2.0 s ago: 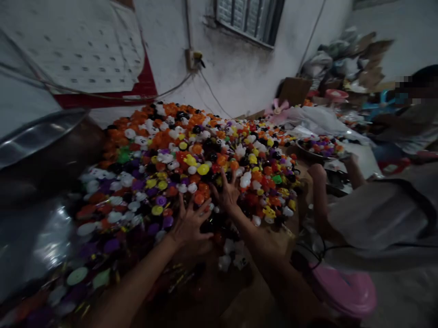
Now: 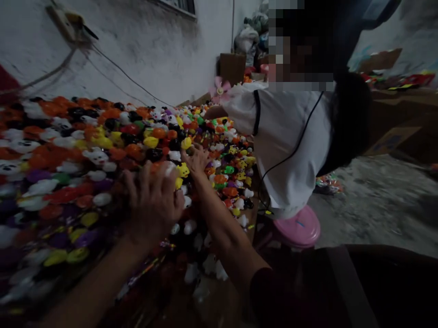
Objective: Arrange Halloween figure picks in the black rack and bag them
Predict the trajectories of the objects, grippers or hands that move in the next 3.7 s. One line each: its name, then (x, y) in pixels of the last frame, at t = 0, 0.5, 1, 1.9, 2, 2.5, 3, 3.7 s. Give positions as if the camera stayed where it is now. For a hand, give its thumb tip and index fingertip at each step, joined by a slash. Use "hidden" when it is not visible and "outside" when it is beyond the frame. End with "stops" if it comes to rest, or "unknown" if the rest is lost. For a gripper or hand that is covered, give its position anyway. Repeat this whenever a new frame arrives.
heap of colorful Halloween picks: (130, 173) (125, 177) (122, 182) (142, 178) (140, 181) (122, 185) (138, 199) (130, 190)
left hand: (178, 192)/(178, 175) (231, 287)/(246, 278) (199, 268)/(205, 251) (179, 268)/(190, 254) (178, 267)/(188, 254) (148, 295)/(155, 273) outside (236, 223)/(237, 207)
right hand: (182, 150)/(185, 149) (164, 159)/(168, 152) (127, 181)/(130, 171) (232, 192)/(234, 181) (224, 195)/(227, 182) (176, 220)/(192, 203) (153, 254)/(177, 220) (240, 186)/(237, 181)

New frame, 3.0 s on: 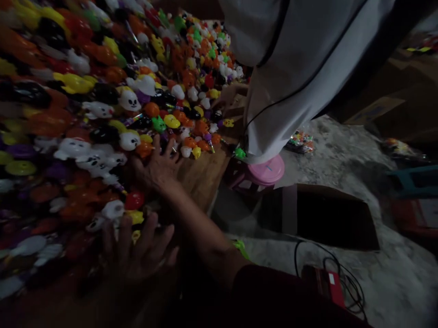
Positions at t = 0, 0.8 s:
heap of colorful Halloween picks: (103, 100) (89, 89)
left hand: (175, 238)/(170, 229) (215, 152)/(218, 139)
right hand: (132, 161)/(155, 138) (223, 120)/(222, 116)

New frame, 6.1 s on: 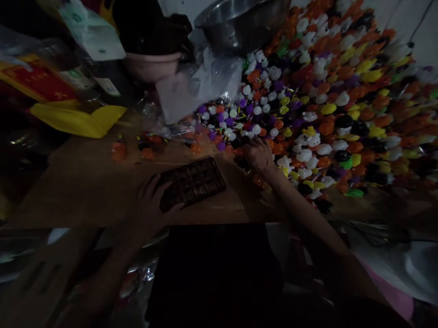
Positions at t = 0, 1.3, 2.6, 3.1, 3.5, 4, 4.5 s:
black slotted rack: (193, 182) (204, 178) (208, 185) (209, 190) (222, 186) (221, 183) (221, 183)
orange pumpkin pick: hidden (212, 163) (241, 161) (225, 164) (194, 160) (186, 160) (175, 172)
left hand: (181, 199)/(173, 181) (195, 178)/(189, 173) (234, 209)/(234, 205) (190, 188)/(182, 173) (187, 190)/(178, 179) (185, 188)/(178, 180) (177, 182)/(172, 173)

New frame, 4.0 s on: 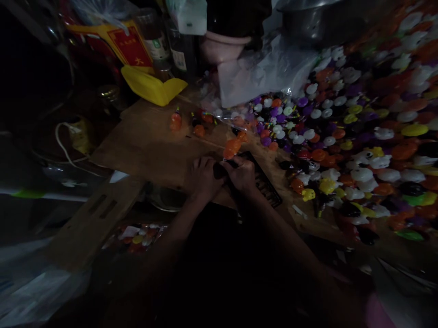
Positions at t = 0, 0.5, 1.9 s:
orange pumpkin pick: (233, 149) (219, 157) (217, 163)
left hand: (221, 175)/(217, 165) (222, 166)/(217, 157) (223, 171)/(218, 170)
right hand: (219, 163)/(219, 160) (221, 170)/(217, 165) (231, 172)/(224, 168)

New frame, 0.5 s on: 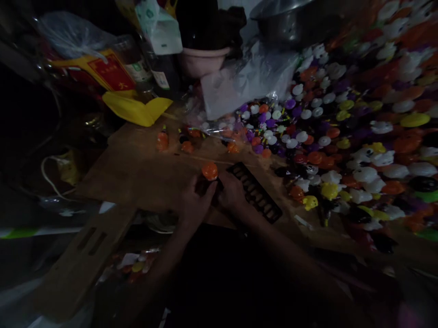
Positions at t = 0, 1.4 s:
left hand: (211, 182)/(207, 173) (214, 187)/(210, 185)
right hand: (212, 185)/(208, 181) (222, 188)/(214, 185)

